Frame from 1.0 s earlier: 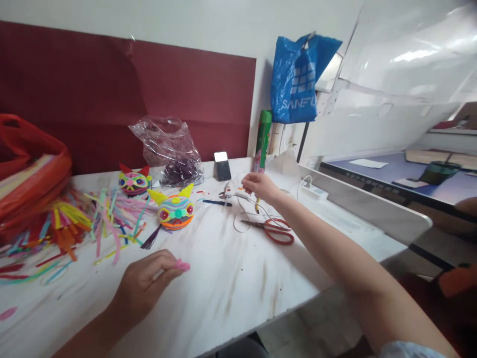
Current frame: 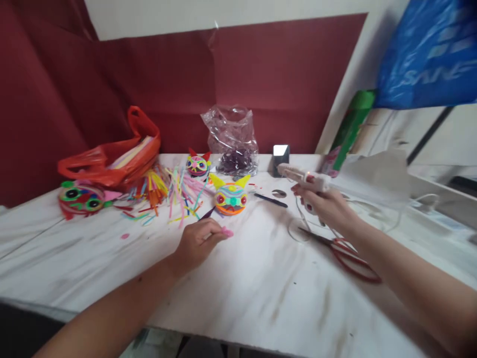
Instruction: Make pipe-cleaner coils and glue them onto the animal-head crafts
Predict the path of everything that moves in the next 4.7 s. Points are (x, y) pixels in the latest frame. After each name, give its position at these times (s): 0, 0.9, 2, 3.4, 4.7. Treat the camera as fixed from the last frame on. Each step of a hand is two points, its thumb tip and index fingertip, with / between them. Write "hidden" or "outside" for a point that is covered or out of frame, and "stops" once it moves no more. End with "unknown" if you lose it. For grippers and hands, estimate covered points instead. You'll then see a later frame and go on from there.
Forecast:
white hot glue gun: (310, 182) (283, 241) (283, 241) (283, 241) (302, 206)
right hand: (299, 189)/(294, 191) (278, 253)/(270, 254) (277, 252)/(272, 255) (277, 252)/(272, 253) (292, 216)/(285, 216)

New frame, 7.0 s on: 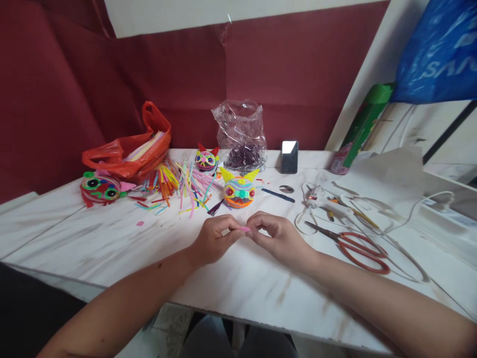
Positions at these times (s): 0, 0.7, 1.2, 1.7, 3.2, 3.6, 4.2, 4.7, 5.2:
pink pipe-cleaner coil: (245, 229) (242, 224) (238, 221) (244, 234) (241, 228) (246, 236) stops
left hand: (245, 233)/(246, 236) (243, 224)/(238, 229) (236, 219)/(232, 225) (246, 232)/(239, 238) (242, 227)/(236, 229) (245, 234)/(241, 236) (247, 238)/(242, 241) (249, 239)/(243, 237) (247, 238)/(242, 241)
right hand: (247, 232)/(248, 237) (248, 222)/(248, 217) (252, 218)/(256, 227) (244, 235)/(242, 232) (248, 228)/(245, 232) (250, 222)/(257, 238) (245, 237)/(246, 238) (243, 239)/(245, 236) (242, 237)/(242, 234)

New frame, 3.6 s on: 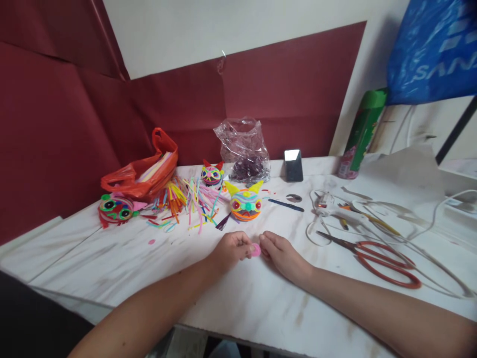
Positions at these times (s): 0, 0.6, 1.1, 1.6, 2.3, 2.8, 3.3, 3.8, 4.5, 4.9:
right hand: (258, 235)/(267, 251) (254, 251)/(255, 252) (253, 253)/(255, 250) (251, 251)/(252, 247) (254, 248)/(253, 247) (253, 250)/(255, 251) (253, 252)/(254, 251) (254, 250)/(255, 249) (260, 238)/(257, 240) (259, 238)/(257, 239)

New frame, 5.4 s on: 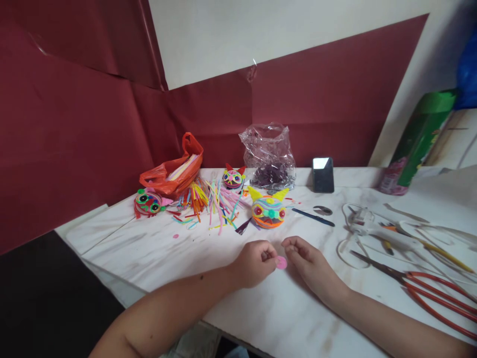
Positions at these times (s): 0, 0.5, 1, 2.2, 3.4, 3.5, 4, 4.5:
right hand: (284, 246)/(284, 248) (284, 244)/(292, 261) (281, 245)/(287, 256) (287, 254)/(290, 259) (282, 244)/(292, 263) (282, 245)/(289, 258) (279, 256)/(280, 255) (277, 258)/(276, 255)

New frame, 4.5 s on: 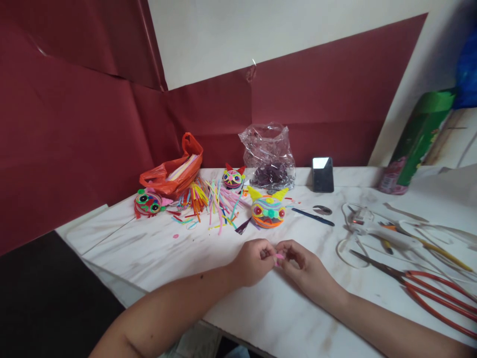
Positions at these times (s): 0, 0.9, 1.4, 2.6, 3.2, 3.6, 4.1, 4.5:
right hand: (277, 257)/(275, 255) (283, 247)/(281, 251) (283, 249)/(276, 248) (276, 258)/(273, 256) stops

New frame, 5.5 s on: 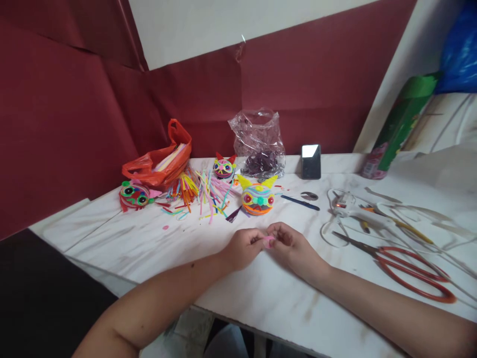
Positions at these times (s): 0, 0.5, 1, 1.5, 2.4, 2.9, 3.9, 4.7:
left hand: (271, 240)/(266, 250) (270, 241)/(266, 247) (267, 236)/(263, 243) (265, 234)/(259, 239) (265, 236)/(261, 242) (265, 234)/(259, 242) (269, 236)/(263, 240) (268, 237)/(259, 243)
right hand: (265, 239)/(267, 237) (266, 238)/(268, 237) (266, 238)/(266, 236) (271, 227)/(280, 244) (264, 235)/(264, 240) (264, 233)/(264, 238) (267, 233)/(269, 239) (268, 234)/(269, 240)

